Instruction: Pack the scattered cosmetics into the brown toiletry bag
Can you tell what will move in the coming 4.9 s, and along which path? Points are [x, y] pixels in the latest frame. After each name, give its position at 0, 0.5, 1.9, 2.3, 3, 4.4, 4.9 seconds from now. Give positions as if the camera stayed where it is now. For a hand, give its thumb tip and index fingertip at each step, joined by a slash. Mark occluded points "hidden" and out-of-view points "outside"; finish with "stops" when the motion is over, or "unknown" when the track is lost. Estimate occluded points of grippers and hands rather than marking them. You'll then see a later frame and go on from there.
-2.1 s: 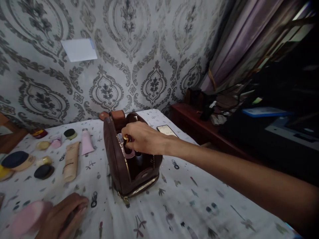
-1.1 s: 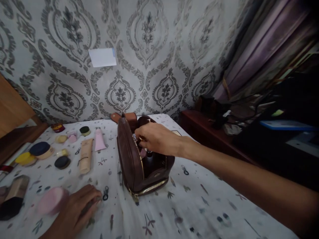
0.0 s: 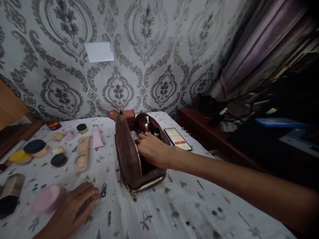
glass foundation bottle: [13, 186] [13, 186] hidden [31, 170] [63, 199] [65, 201] [63, 203]
black foundation cap: [6, 206] [6, 206] hidden [3, 185] [9, 189] [52, 194] [50, 194]
left hand: [96, 199]/[100, 198] [96, 199]/[100, 199] [9, 195]/outside [16, 176]/[23, 173] outside/[20, 178] [52, 181]/[54, 190] [52, 182]/[53, 191]
right hand: [141, 151]/[140, 152] [149, 147]/[146, 150] [72, 194]/[82, 208] [76, 188]/[78, 184] [67, 198]/[74, 193] [68, 201]/[74, 194] [53, 227]/[69, 193]

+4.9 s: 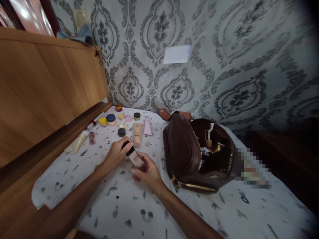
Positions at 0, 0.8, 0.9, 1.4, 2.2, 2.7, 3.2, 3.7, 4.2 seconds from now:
glass foundation bottle: [136, 159] [139, 153] [139, 153] [150, 161] [228, 157] [258, 157] [219, 163] hidden hidden
black foundation cap: [129, 149] [139, 145] [139, 144] [145, 155] [294, 151] [310, 155] [228, 159] [208, 161] [207, 163]
left hand: [133, 143]/[130, 148] [143, 157]/[142, 150] [142, 157]/[138, 151] [144, 164]/[139, 159] [173, 173]/[168, 151] [212, 213]/[215, 181] [201, 202]/[220, 184] [204, 199]/[220, 184] [203, 200]/[223, 183]
right hand: [130, 169]/[134, 156] [139, 162]/[139, 148] [138, 162]/[139, 149] [138, 159]/[140, 153] [233, 165]/[229, 136] [275, 158]/[268, 139] [224, 165]/[215, 156] [215, 169]/[203, 158] [212, 165]/[203, 163]

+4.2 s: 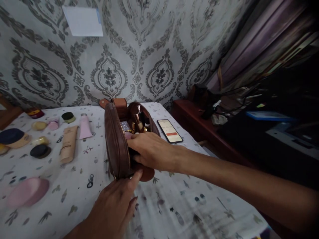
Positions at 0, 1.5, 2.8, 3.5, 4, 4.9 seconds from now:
left hand: [134, 193]/[144, 168] [133, 195]/[143, 172] [130, 194]/[141, 171] [127, 207]/[139, 183] [42, 205]/[60, 187] outside
right hand: [137, 152]/[131, 153] [136, 151]/[131, 144] [138, 151]/[133, 147] [113, 167]/[129, 173] [73, 190]/[95, 208] [44, 213]/[74, 215]

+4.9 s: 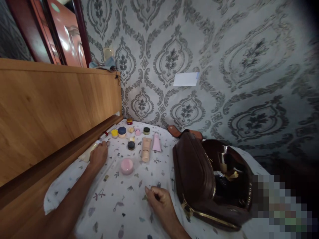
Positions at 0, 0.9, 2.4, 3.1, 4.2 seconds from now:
pink lip gloss tube: hidden [156, 172] [150, 174] [146, 179] [233, 237]
left hand: [107, 146]/[107, 146] [154, 173]/[155, 171] [153, 173]/[155, 164] [158, 173]/[159, 167] [207, 213]/[219, 211]
right hand: [145, 186]/[154, 204] [165, 176]/[159, 174] [154, 184]/[156, 172] [163, 187]/[162, 188] outside/[249, 199]

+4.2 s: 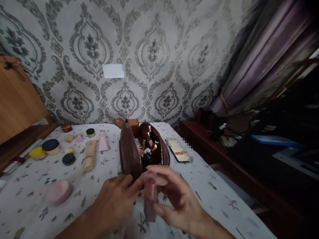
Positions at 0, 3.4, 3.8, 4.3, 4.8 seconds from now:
right hand: [150, 204]/[146, 168] [132, 185]/[141, 192] outside [86, 207]/[95, 221] [87, 207]/[96, 217]

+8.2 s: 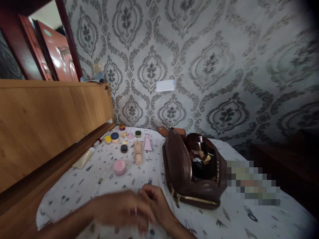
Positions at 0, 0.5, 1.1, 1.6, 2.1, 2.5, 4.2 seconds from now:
powder jar with navy lid: [115, 137] [117, 137] [117, 136] [115, 145] [113, 147] [116, 146] [115, 147]
red jar with gold lid: [122, 127] [122, 127] [122, 127] [122, 127] [122, 127] [122, 127] [128, 122]
left hand: [143, 197]/[149, 205] [117, 138]/[115, 134] [120, 137]/[116, 132] [118, 144]/[115, 139] [116, 149]/[114, 143] [118, 146]/[117, 139] [129, 121]/[128, 119]

